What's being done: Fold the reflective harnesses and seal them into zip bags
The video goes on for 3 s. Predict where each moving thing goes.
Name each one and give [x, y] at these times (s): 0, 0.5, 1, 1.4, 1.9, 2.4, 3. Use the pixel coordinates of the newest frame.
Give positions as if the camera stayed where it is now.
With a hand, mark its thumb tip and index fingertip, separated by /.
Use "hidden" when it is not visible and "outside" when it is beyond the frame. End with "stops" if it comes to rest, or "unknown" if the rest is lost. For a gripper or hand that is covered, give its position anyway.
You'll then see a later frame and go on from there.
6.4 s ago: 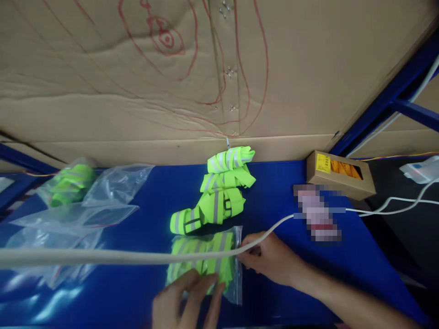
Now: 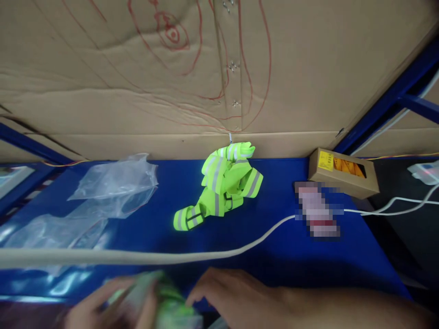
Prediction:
neon reflective harness with black buckle: hidden [166, 277] [163, 278] [161, 279] [160, 273] [158, 277] [157, 281]
right hand: outside/[187, 307] [209, 278]/[218, 279] [211, 287]/[215, 285] [214, 276]/[214, 282] [204, 290]/[211, 286] [211, 281]/[210, 282] [220, 280]/[216, 284]

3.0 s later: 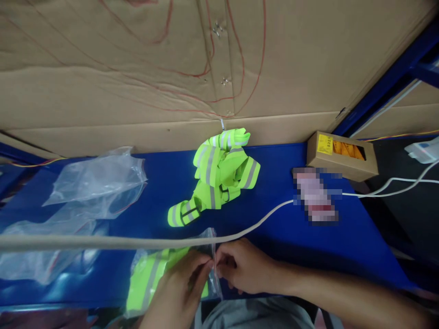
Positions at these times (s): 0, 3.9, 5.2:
neon reflective harness with black buckle: [156, 277] [208, 170] [208, 170]
bunch of empty clear zip bags: [55, 238] [100, 181] [108, 160]
left hand: [212, 266]/[215, 267] [128, 204]/[90, 189] [117, 157]/[106, 149]
right hand: [220, 271]/[216, 275] [241, 213]/[236, 192] [242, 210]/[235, 194]

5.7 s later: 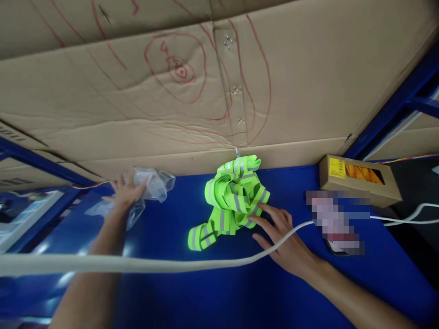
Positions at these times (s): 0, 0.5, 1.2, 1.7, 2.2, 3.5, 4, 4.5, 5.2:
neon reflective harness with black sliders: [216, 226] [216, 226] [216, 226] [201, 236] [163, 255] [165, 234] stops
neon reflective harness: [251, 194] [251, 194] [251, 194] [234, 188] [227, 187] [223, 202] stops
neon reflective harness with black buckle: [225, 194] [225, 194] [225, 194] [225, 194] [225, 194] [177, 183] [198, 212] [229, 257] [246, 268]
bunch of empty clear zip bags: [139, 192] [131, 198] [108, 216] stops
right hand: [258, 234]/[250, 219] [259, 236]/[249, 221] [262, 229]/[256, 207] [221, 227]/[219, 195] [225, 206]/[220, 187] [255, 247]/[244, 233] [242, 279]/[237, 231] [252, 269]/[245, 237] [262, 258]/[256, 254]

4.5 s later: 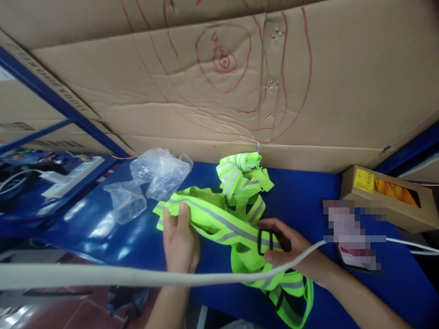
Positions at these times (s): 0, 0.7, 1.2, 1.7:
neon reflective harness with black buckle: [240, 239] [252, 254] [233, 262] [241, 262]
left hand: [185, 201]/[182, 192] [268, 307]/[243, 254] unknown
right hand: [260, 255]/[255, 227] [272, 246]/[265, 243] [257, 272]/[251, 231] [262, 271]/[271, 254]

